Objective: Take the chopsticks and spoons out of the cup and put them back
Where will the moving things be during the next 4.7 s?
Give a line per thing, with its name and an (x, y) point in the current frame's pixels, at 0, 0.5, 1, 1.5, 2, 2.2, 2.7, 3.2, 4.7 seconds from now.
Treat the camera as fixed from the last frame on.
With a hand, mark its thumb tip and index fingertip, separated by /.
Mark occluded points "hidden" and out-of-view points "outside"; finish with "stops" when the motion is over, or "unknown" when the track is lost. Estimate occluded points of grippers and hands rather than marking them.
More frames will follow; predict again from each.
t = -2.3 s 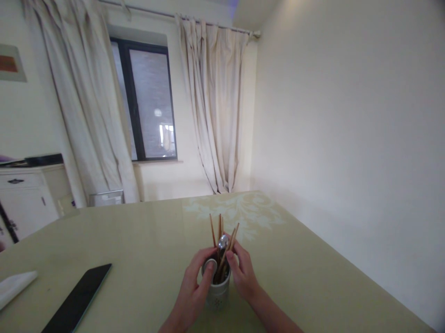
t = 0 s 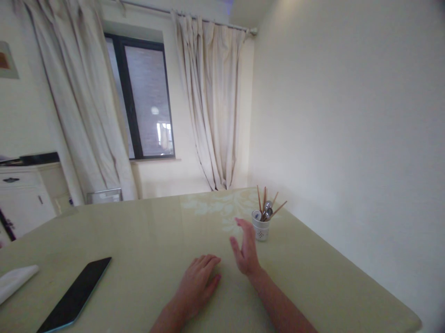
gray utensil cup: (261, 228) (261, 228) (261, 228) (260, 226) (214, 252) (199, 277) (192, 294) (192, 294) (197, 277)
bunch of wooden chopsticks: (265, 205) (265, 205) (265, 205) (264, 204) (213, 225) (193, 245) (183, 256) (180, 259) (126, 235)
metal spoon: (268, 214) (268, 214) (268, 214) (267, 213) (220, 232) (203, 248) (197, 262) (199, 265) (208, 253)
metal spoon: (268, 207) (268, 207) (268, 207) (267, 207) (213, 225) (195, 239) hidden hidden (204, 248)
white ceramic soup spoon: (257, 216) (257, 216) (257, 216) (256, 216) (208, 242) (192, 267) (181, 286) (180, 286) (189, 266)
left hand: (217, 275)/(222, 263) (216, 282)/(228, 268) (205, 263)/(213, 242) (206, 263)/(208, 249) (190, 236)/(190, 226) (178, 231)/(186, 223) (192, 244)/(193, 231) (186, 246)/(187, 242) (123, 190)/(116, 211)
right hand: (233, 238)/(236, 222) (197, 285)/(196, 264) (273, 218)/(279, 220) (251, 222)/(264, 218) (208, 259)/(213, 232) (195, 294)/(195, 245) (186, 324)/(182, 254) (187, 322)/(182, 264) (194, 301)/(194, 251)

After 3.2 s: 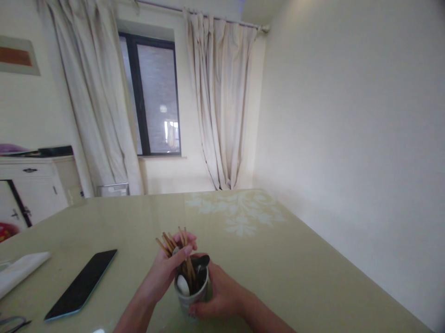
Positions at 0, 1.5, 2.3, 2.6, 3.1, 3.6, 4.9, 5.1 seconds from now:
gray utensil cup: (194, 294) (200, 277) (201, 275) (201, 275) (213, 261) (217, 257) (213, 260) (211, 261)
bunch of wooden chopsticks: (184, 258) (134, 231) (164, 252) (166, 259) (168, 260) (170, 258) (176, 254) (176, 254)
metal spoon: (202, 265) (212, 253) (214, 252) (214, 252) (224, 242) (226, 240) (223, 243) (223, 245)
metal spoon: hidden (208, 248) (208, 247) (209, 246) (222, 239) (225, 236) (222, 239) (221, 240)
white ceramic soup spoon: (183, 285) (193, 265) (193, 264) (193, 263) (206, 249) (210, 246) (207, 249) (207, 252)
left hand: (190, 245)/(191, 241) (131, 184)/(123, 205) (177, 241)/(169, 248) (182, 249)/(173, 251) (177, 254)/(177, 252) (180, 255)/(178, 242) (195, 251)/(198, 238) (217, 270)/(214, 245)
right hand: (188, 323)/(185, 263) (196, 302)/(198, 250) (197, 298)/(200, 248) (198, 296)/(200, 247) (208, 276)/(214, 238) (211, 272)/(217, 233) (211, 269)/(213, 237) (221, 257)/(213, 236)

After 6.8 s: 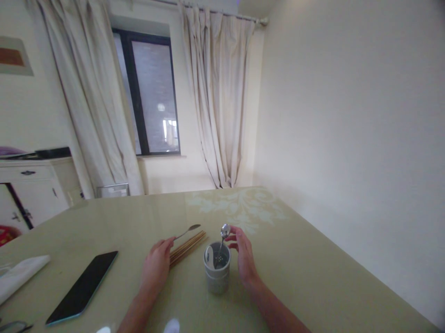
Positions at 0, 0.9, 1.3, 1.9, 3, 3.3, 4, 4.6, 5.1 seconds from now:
metal spoon: (182, 235) (175, 239) stops
metal spoon: (222, 242) (242, 235) (232, 225) (216, 239) (181, 240) (181, 241) (182, 240) (177, 243) (177, 243)
white ceramic soup spoon: (210, 257) (210, 257) (210, 257) (210, 257) (210, 257) (210, 257) (210, 257) (216, 259) (234, 229)
left hand: (170, 243)/(176, 239) (160, 246)/(167, 244) (162, 249)/(168, 248) (200, 248)/(206, 246) (166, 249)/(175, 244) (165, 250)/(175, 247) (165, 251)/(173, 247) (208, 259)/(211, 243) (203, 249)/(210, 243)
right hand: (236, 230)/(225, 230) (255, 219)/(254, 219) (245, 224)/(247, 224) (225, 234)/(224, 235) (221, 245)/(212, 252) (219, 247)/(212, 248) (223, 244)/(215, 244) (217, 247)/(218, 247) (244, 224)/(247, 227)

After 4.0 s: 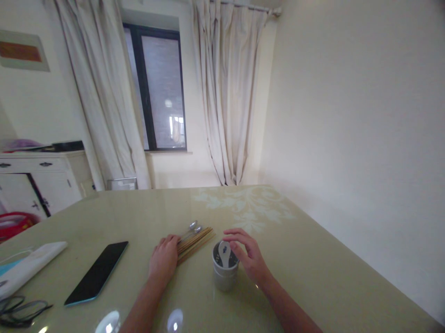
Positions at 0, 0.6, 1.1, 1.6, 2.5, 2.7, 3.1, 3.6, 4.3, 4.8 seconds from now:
white ceramic soup spoon: (225, 253) (225, 256) (242, 227) (215, 238) (179, 233) stops
left hand: (172, 244)/(180, 240) (215, 254)/(218, 239) (210, 245)/(217, 239) (198, 246)/(207, 243) (168, 238)/(171, 240) (169, 238)/(172, 238) (174, 236)/(178, 232) (195, 246)/(195, 242) (177, 232)/(177, 228) (156, 236)/(158, 235)
right hand: (231, 241)/(223, 241) (225, 244)/(226, 244) (252, 222)/(254, 226) (231, 234)/(232, 238) (234, 233)/(234, 240) (232, 235)/(233, 241) (233, 234)/(234, 240) (233, 232)/(235, 239) stops

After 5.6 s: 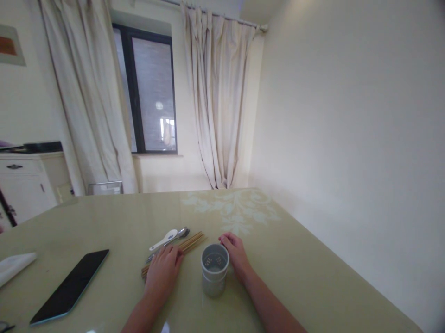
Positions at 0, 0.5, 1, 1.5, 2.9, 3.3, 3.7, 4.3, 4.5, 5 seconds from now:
wooden chopstick: (179, 252) (202, 246) (240, 219) (228, 235) (219, 239) stops
wooden chopstick: hidden hidden hidden hidden (242, 221) (263, 226) (236, 237) (226, 240) (223, 241) (216, 242)
left hand: (178, 256)/(180, 257) (196, 249)/(199, 251) (184, 247)/(188, 247) (179, 254)/(181, 255) (189, 246)/(201, 239) (192, 246)/(204, 243) (196, 247)/(207, 246) (176, 253)/(178, 254) (178, 253)/(179, 256) (190, 251)/(192, 254)
right hand: (219, 235)/(219, 242) (211, 240)/(212, 249) (251, 216)/(248, 218) (234, 228)/(231, 231) (253, 217)/(252, 218) (279, 217)/(275, 215) (244, 223)/(238, 216) (228, 230)/(223, 231) (226, 232)/(221, 233) (222, 234)/(218, 243)

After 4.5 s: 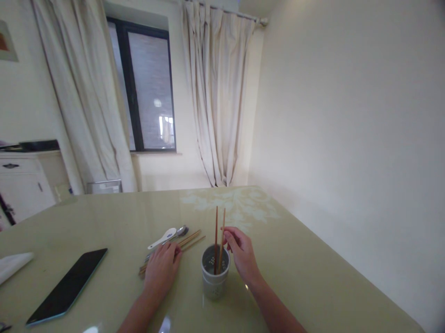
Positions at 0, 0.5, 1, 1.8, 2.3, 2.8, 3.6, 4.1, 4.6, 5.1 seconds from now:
wooden chopstick: (179, 253) (186, 253) (211, 243) (232, 235) (221, 237) stops
wooden chopstick: hidden hidden hidden hidden hidden (178, 252) (215, 242) (262, 221) (232, 238) (224, 240)
left hand: (178, 252)/(179, 255) (189, 249)/(191, 252) (201, 251)/(208, 247) (174, 250)/(176, 248) (174, 250)/(175, 251) (177, 250)/(179, 252) (202, 251)/(210, 248) (175, 250)/(181, 245) (172, 250)/(174, 249) (174, 249)/(175, 250)
right hand: (225, 231)/(220, 231) (221, 232)/(217, 241) (218, 234)/(215, 239) (234, 226)/(230, 225) (219, 236)/(216, 229) (220, 234)/(215, 234) (221, 232)/(216, 238) (276, 214)/(272, 209) (237, 223)/(230, 218) (226, 230)/(219, 229)

